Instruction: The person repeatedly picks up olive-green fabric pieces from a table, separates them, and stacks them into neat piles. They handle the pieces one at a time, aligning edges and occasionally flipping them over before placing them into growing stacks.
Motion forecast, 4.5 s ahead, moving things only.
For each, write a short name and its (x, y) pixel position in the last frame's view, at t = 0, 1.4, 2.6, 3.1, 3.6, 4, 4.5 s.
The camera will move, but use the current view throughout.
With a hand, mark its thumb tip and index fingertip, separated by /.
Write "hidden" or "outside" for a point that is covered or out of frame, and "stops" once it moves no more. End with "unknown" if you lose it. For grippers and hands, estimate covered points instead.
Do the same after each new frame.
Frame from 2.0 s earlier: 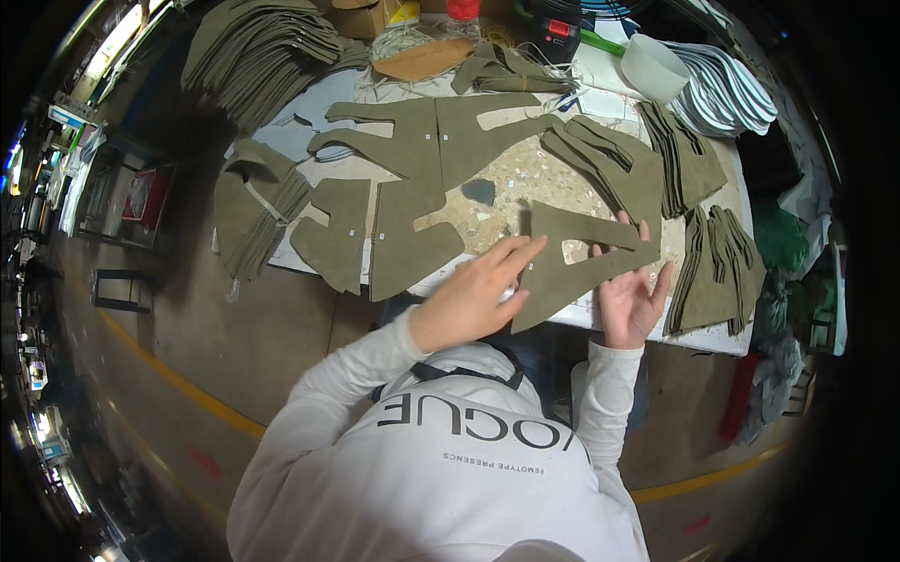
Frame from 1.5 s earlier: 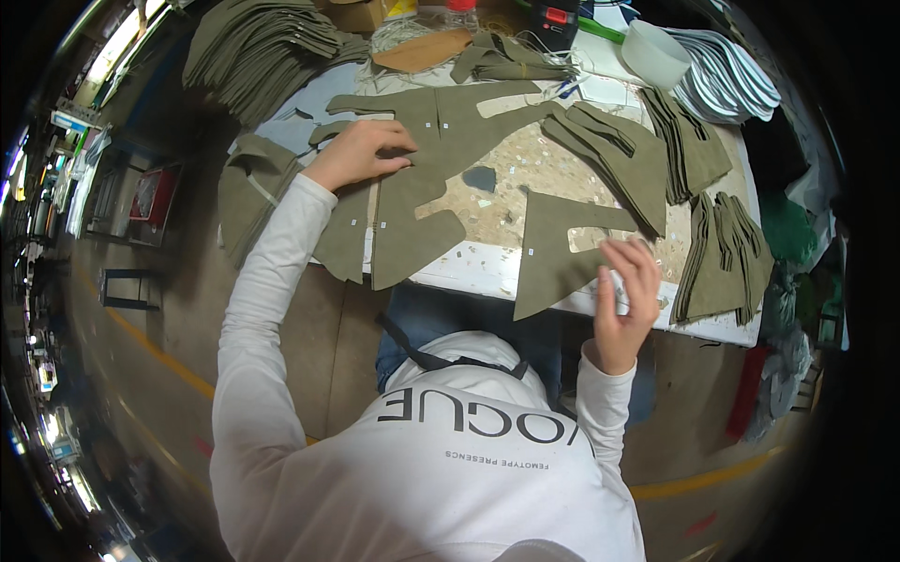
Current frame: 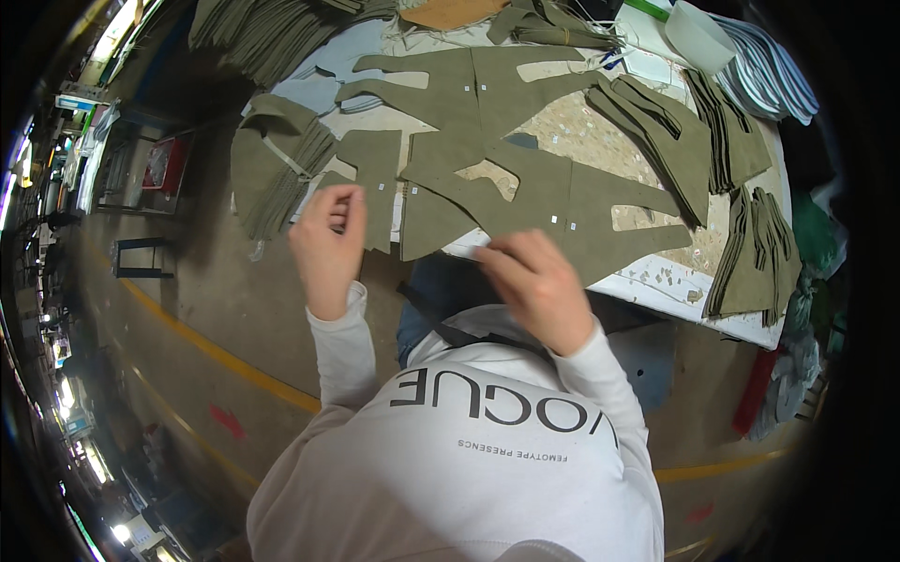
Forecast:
long forked olive fabric piece: (592, 218) (592, 218) (592, 218) (592, 218) (553, 225) (528, 209) (530, 225)
long forked olive fabric piece: (541, 197) (541, 197) (541, 197) (541, 197) (581, 212) (620, 229) (674, 256)
short notched olive fabric piece: (371, 183) (535, 203) (534, 210) (546, 195) (525, 260) (541, 221) (692, 246)
short notched olive fabric piece: (429, 211) (597, 221) (589, 226) (592, 224) (494, 196) (452, 179) (465, 195)
left hand: (370, 204)/(365, 194) (518, 257)/(546, 242) (516, 278)/(523, 261) (530, 231)/(540, 212) (457, 197)/(492, 161) (417, 192)/(433, 155) (434, 192)/(438, 158)
right hand: (494, 272)/(484, 250) (598, 288)/(599, 272) (581, 296)/(581, 279) (581, 294)/(589, 269) (580, 280)/(585, 243) (556, 244)/(569, 184) (725, 280)/(720, 198)

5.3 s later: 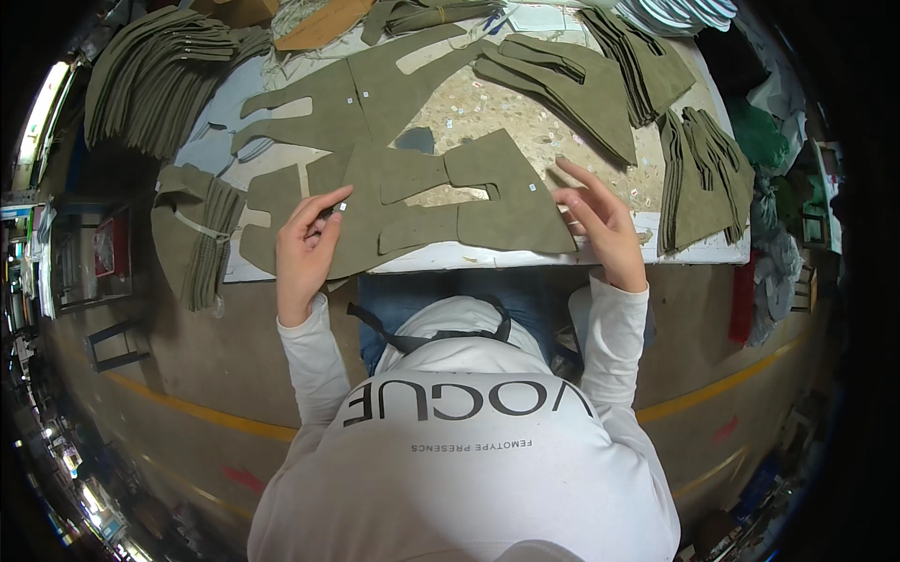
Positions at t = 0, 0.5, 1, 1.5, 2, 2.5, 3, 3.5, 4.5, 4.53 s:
long forked olive fabric piece: (422, 225) (475, 214) (494, 201) (442, 201) hidden hidden hidden hidden hidden hidden
long forked olive fabric piece: (436, 225) (635, 141) (398, 179) (435, 198) (601, 92) stops
short notched olive fabric piece: (517, 201) (659, 122) (378, 192) hidden hidden hidden hidden hidden hidden hidden
short notched olive fabric piece: (363, 208) (382, 230) (407, 181) hidden hidden hidden hidden hidden hidden hidden
long forked olive fabric piece: (382, 87) (382, 87) (382, 87) (382, 87) (382, 87) (386, 84) (440, 145) (506, 192) (503, 191) (503, 185)
long forked olive fabric piece: (333, 107) (333, 107) (333, 107) (333, 107) (333, 107) (333, 107) (333, 107) (333, 107) (444, 178) (444, 174)
left hand: (338, 216)/(347, 190) (353, 248)/(345, 216) (385, 246)/(373, 218) (374, 238)/(375, 206) (326, 223)/(333, 206) (375, 98)/(349, 88) (424, 147)/(420, 74) (490, 226)/(495, 168) (443, 270)/(464, 222) (456, 272)/(472, 225)
right hand: (564, 202)/(554, 168) (681, 145)/(656, 79) (415, 247)/(393, 205) (448, 186)/(407, 147) (617, 94)/(614, 67) (616, 133)/(617, 106) (529, 118)/(423, 111) (651, 166)/(602, 130) (502, 273)/(489, 240) (505, 270)/(491, 239)

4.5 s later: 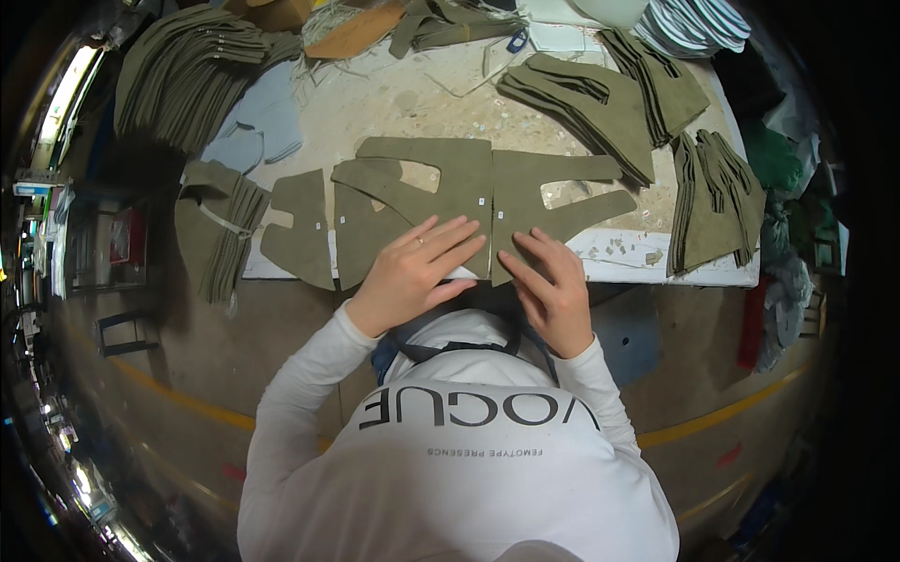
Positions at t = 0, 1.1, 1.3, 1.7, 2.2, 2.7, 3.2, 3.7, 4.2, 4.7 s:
long forked olive fabric piece: (519, 201) (517, 202) (517, 202) (517, 202) (517, 202) (517, 202) (576, 247) (399, 158) (449, 200) (482, 182)
long forked olive fabric piece: (464, 187) (377, 200) (377, 200) (377, 200) (377, 200) (377, 200) (377, 200) (431, 227) (542, 162) (405, 177)
short notched olive fabric piece: (307, 229) (287, 250) (273, 283) (463, 166) (467, 204) (470, 209) (462, 190) (459, 206) (588, 150) (374, 204)
short notched olive fabric piece: (361, 233) (334, 245) (390, 300) (557, 129) (522, 200) (519, 203) (523, 231) (332, 219) (374, 228) (354, 200)
left hand: (470, 282)/(488, 238) (253, 255)/(247, 236) (249, 254)/(250, 226) (435, 214)/(422, 170) (444, 259)/(430, 220) (439, 266)/(432, 238) (520, 255)/(528, 205) (313, 231)/(315, 191) (369, 250)/(355, 202) (372, 250)/(349, 193)
right hand: (518, 284)/(505, 252) (369, 291)/(350, 273) (428, 280)/(409, 264) (574, 206)/(555, 173) (529, 273)/(508, 255) (520, 287)/(507, 252) (527, 317)/(520, 289) (502, 210)/(518, 157) (619, 167)/(601, 114) (398, 243)/(378, 198)

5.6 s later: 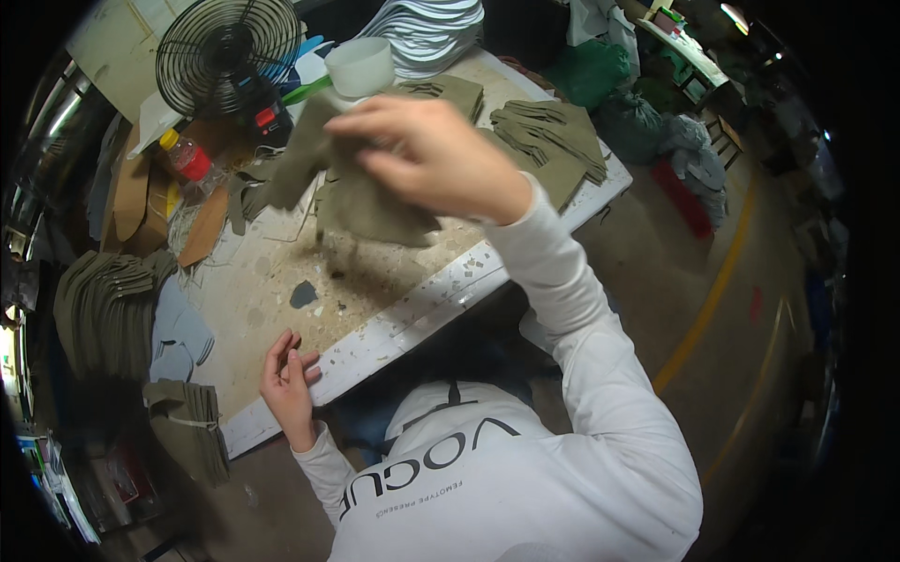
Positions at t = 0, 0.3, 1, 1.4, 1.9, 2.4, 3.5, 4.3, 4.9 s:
long forked olive fabric piece: (363, 194) (539, 176) (539, 182) (517, 196) stops
bundle of short olive fabric pieces: (186, 424) (186, 424) (186, 424) (190, 425) (198, 427) (324, 336) (311, 348) (329, 340) (304, 391)
bundle of long olive fabric pieces: hidden hidden hidden hidden hidden (270, 361) (260, 366) (266, 362) (248, 369)
white tie string: hidden hidden hidden hidden hidden (353, 305) (321, 318) (358, 291) (282, 155)
left hand: (292, 350)/(286, 333) (297, 349)/(293, 333) (159, 458)/(172, 454) (161, 454)/(169, 442) (199, 451)/(189, 440) (299, 363)/(334, 331) (324, 369)/(351, 350) (323, 366)/(351, 338) (276, 414)/(303, 382)
right hand: (375, 157)/(340, 128) (551, 187)/(563, 159) (561, 161)/(560, 144) (525, 175)/(547, 148) (519, 183)/(523, 157) (388, 300)/(378, 293) (352, 317)/(351, 306) (432, 254)/(433, 252) (277, 146)/(279, 143)

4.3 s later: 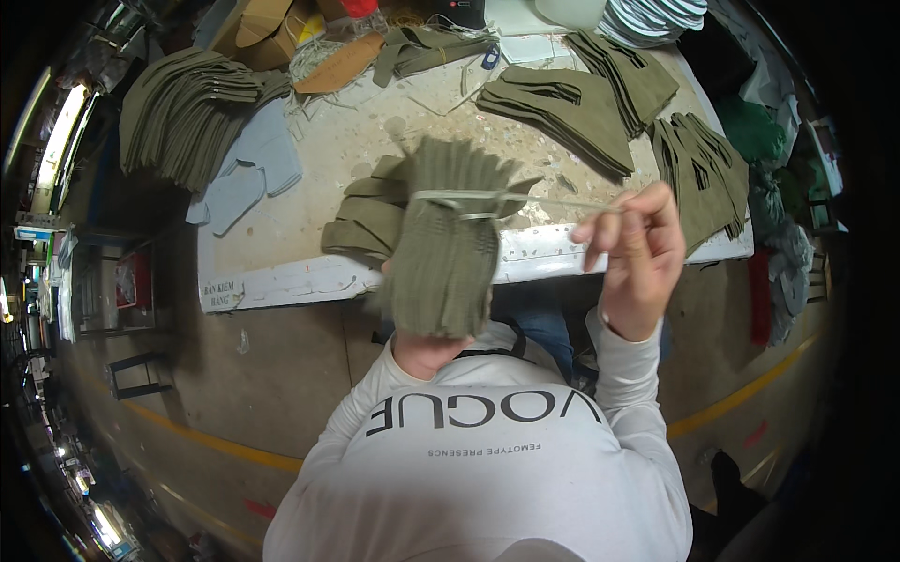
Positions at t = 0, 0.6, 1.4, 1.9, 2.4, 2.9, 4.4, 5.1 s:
bundle of short olive fabric pieces: (443, 232) (395, 270) (346, 181) (381, 192) (407, 172) (362, 211) (178, 352) (392, 210)
bundle of long olive fabric pieces: (360, 222) (330, 221) (300, 221) (296, 234) (252, 249) stops
white tie string: (527, 200) (467, 32) hidden hidden hidden hidden hidden hidden
white tie string: hidden hidden (347, 164) (373, 179) (433, 148) (390, 172) (402, 36) hidden
white tie string: hidden hidden hidden (292, 230) (234, 260) stops
left hand: (420, 255)/(465, 241) (341, 282)/(382, 260) (325, 237)/(319, 248) (276, 232)/(260, 212) (322, 263)/(318, 235) (401, 234)/(372, 205) (197, 360)/(188, 332) (380, 244)/(382, 209)
right hand: (627, 210)/(624, 208) (467, 20)/(468, 20) (341, 179)/(364, 110) (394, 169)/(393, 135) (454, 148)/(432, 118) (395, 164)/(399, 137) (413, 33)/(410, 25) (422, 244)/(404, 196)

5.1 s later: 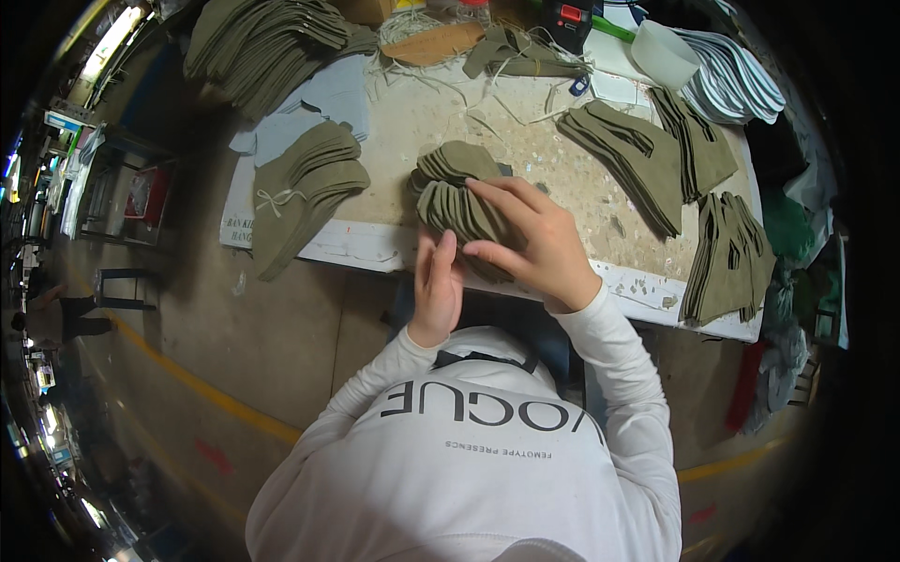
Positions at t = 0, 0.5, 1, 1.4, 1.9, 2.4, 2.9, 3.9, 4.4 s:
bundle of short olive fabric pieces: (464, 200) (464, 202) (464, 198) (462, 209) (457, 221) (416, 57) (419, 93) stops
stack of short olive fabric pieces: hidden hidden hidden hidden (542, 194) (568, 186) (499, 93) (489, 72) (483, 86)
bundle of long olive fabric pieces: (298, 194) (298, 194) (298, 194) (298, 194) (298, 194) (298, 194) (298, 194) (305, 196) (383, 203)
white tie string: (274, 200) (274, 200) (274, 200) (274, 200) (274, 200) (274, 200) (274, 200) (280, 207) (381, 206)
left hand: (434, 228)/(443, 194) (420, 225)/(434, 198) (422, 226)/(437, 201) (408, 228)/(430, 201) (452, 231)/(426, 189) (401, 76)/(388, 50) (428, 151)/(381, 122) (278, 214)/(273, 204) (387, 217)/(351, 173)
right hand: (478, 241)/(475, 190) (465, 243)/(481, 191) (464, 241)/(484, 209) (478, 237)/(483, 204) (569, 204)/(606, 167) (578, 179)/(567, 150) (506, 133)/(509, 106) (490, 131)/(479, 115) (409, 227)/(417, 216)

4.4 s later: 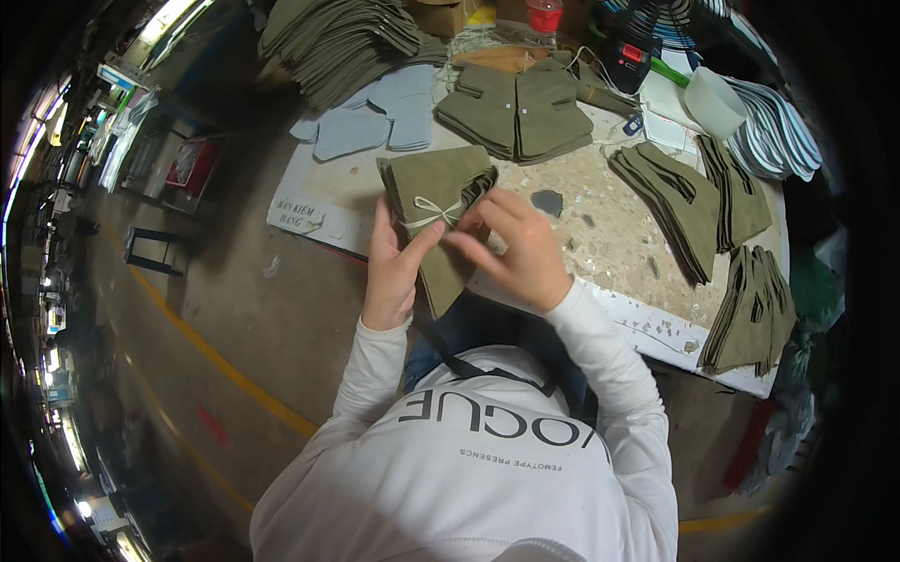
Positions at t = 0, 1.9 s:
white tie string: (437, 214) (543, 216)
left hand: (441, 225)/(410, 177) (431, 230)/(418, 195)
right hand: (461, 238)/(470, 228) (479, 250)/(473, 204)

